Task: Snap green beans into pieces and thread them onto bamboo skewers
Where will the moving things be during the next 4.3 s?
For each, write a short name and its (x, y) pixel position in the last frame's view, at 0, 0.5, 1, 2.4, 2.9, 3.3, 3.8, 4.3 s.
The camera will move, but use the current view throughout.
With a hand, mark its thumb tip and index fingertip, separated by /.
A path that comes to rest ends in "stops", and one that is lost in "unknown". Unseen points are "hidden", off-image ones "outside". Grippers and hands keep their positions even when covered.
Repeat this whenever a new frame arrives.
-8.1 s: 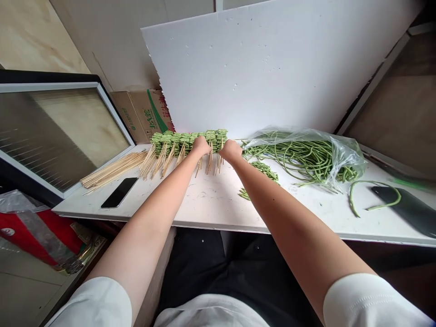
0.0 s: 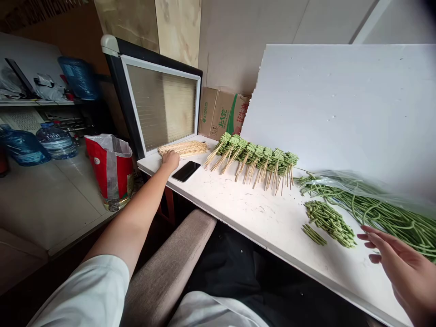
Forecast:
bamboo skewer: hidden hidden hidden (286, 200) (317, 222) (322, 227) (320, 226) (315, 223)
green bean piece: hidden hidden (350, 248) (426, 242) outside outside outside outside
left hand: (180, 159)/(178, 160) (178, 160)/(179, 158) (182, 158)/(178, 158) (279, 210)/(273, 214) (304, 224)/(282, 228) (302, 225)/(280, 229) (301, 225)/(279, 229) (294, 219)/(275, 222)
right hand: (367, 234)/(362, 229) (363, 233)/(357, 230) (332, 238)/(330, 239) (435, 250)/(418, 239) outside outside outside outside

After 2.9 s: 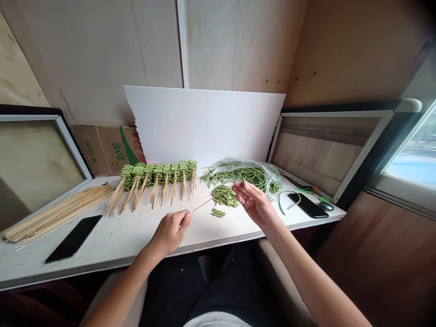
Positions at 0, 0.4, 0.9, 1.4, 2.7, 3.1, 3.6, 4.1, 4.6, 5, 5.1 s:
green bean piece: (243, 183) (240, 186) (238, 188) (237, 192) (237, 194) (236, 195) (238, 190) (235, 194) (237, 190) (232, 194) (231, 198)
left hand: (191, 214)/(181, 227) (193, 216)/(182, 229) (192, 216)/(182, 229) (188, 214)/(182, 225) (168, 211)/(178, 210) (173, 213)/(182, 214) (174, 207)/(180, 206) (166, 214)/(180, 211) (170, 209)/(181, 207) (162, 213)/(178, 210) (165, 213)/(178, 212)
right hand: (245, 185)/(241, 183) (242, 187)/(239, 185) (240, 189)/(238, 187) (238, 193)/(237, 191) (237, 198)/(239, 196) (235, 199)/(238, 197) (238, 194)/(239, 192) (234, 199)/(236, 196) (235, 194)/(237, 194) (231, 199)/(232, 196) (230, 201)/(231, 198)

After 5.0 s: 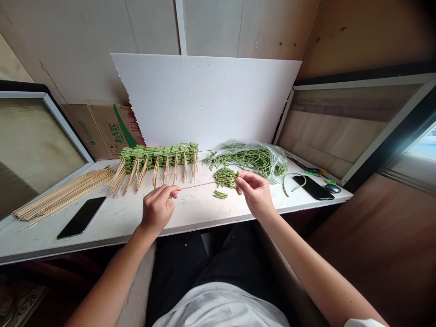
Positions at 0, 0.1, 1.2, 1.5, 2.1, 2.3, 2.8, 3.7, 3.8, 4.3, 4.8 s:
green bean piece: (236, 175) (235, 179) (230, 187) (225, 184) (220, 185) (211, 177) (209, 177) (213, 181) stops
green bean piece: hidden hidden hidden hidden hidden hidden (222, 195) (235, 172) stops
left hand: (163, 195)/(179, 192) (166, 195)/(180, 194) (178, 194)/(188, 196) (184, 194)/(189, 196) (191, 196)/(194, 198) (185, 192)/(187, 194) (182, 191)/(185, 192) (183, 192)/(185, 194) (183, 192)/(185, 194) (181, 192)/(184, 195) (176, 194)/(184, 195)
right hand: (235, 180)/(236, 177) (234, 182)/(235, 179) (225, 187)/(227, 187) (224, 184)/(226, 185) (220, 187)/(221, 189) (222, 185)/(220, 185) (225, 192)/(224, 194) (237, 170)/(235, 173) (237, 171)/(235, 174) (235, 174)/(234, 175) (233, 176)/(233, 179)

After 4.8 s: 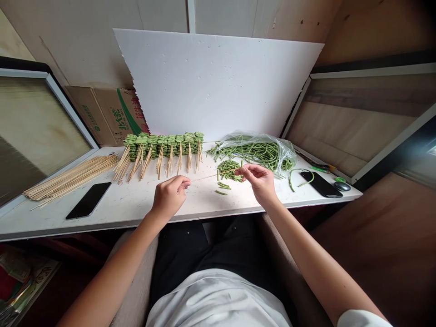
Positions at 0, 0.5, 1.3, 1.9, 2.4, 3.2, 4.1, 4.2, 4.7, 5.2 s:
green bean piece: (218, 175) (217, 175) (220, 183) (213, 171) (212, 167) (216, 171) (216, 173) (216, 173) (221, 176) (222, 179)
green bean piece: (242, 166) (234, 174) (224, 184) (215, 170) (215, 166) (219, 170) (219, 172) (219, 172) (224, 175) (224, 178)
green bean piece: hidden hidden hidden (221, 191) (241, 167) (241, 163) (242, 165) (241, 165) (232, 173) (227, 178)
right hand: (241, 168)/(240, 171) (233, 174)/(233, 176) (223, 182)/(224, 183) (219, 193)/(221, 194) (240, 168)/(239, 172) (244, 165)/(241, 167) (241, 168)/(241, 171) (241, 169)/(241, 171) (231, 175)/(231, 178) (226, 180)/(228, 180)

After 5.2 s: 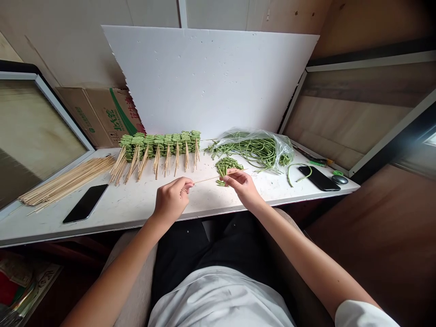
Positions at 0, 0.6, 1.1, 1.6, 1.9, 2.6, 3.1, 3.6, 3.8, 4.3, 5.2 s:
bamboo skewer: (204, 181) (203, 181) (196, 174) (197, 175) stops
green bean piece: (219, 176) (219, 180) (211, 167) (211, 169) (211, 169) (213, 169) stops
green bean piece: (221, 175) (216, 170) (213, 166) (213, 168) (213, 168) (216, 168) stops
green bean piece: (224, 175) (222, 181) (215, 165) (215, 167) (215, 167) (218, 167) stops
green bean piece: hidden hidden hidden (224, 184) (234, 172) (240, 159) stops
left hand: (181, 187)/(191, 186) (180, 187)/(191, 187) (177, 180)/(184, 180) stops
right hand: (223, 178)/(225, 177) (221, 181)/(226, 182) (225, 178)/(223, 177) (225, 182)/(223, 183) (229, 172)/(228, 172) (243, 158)/(239, 161) (241, 159)/(237, 162) stops

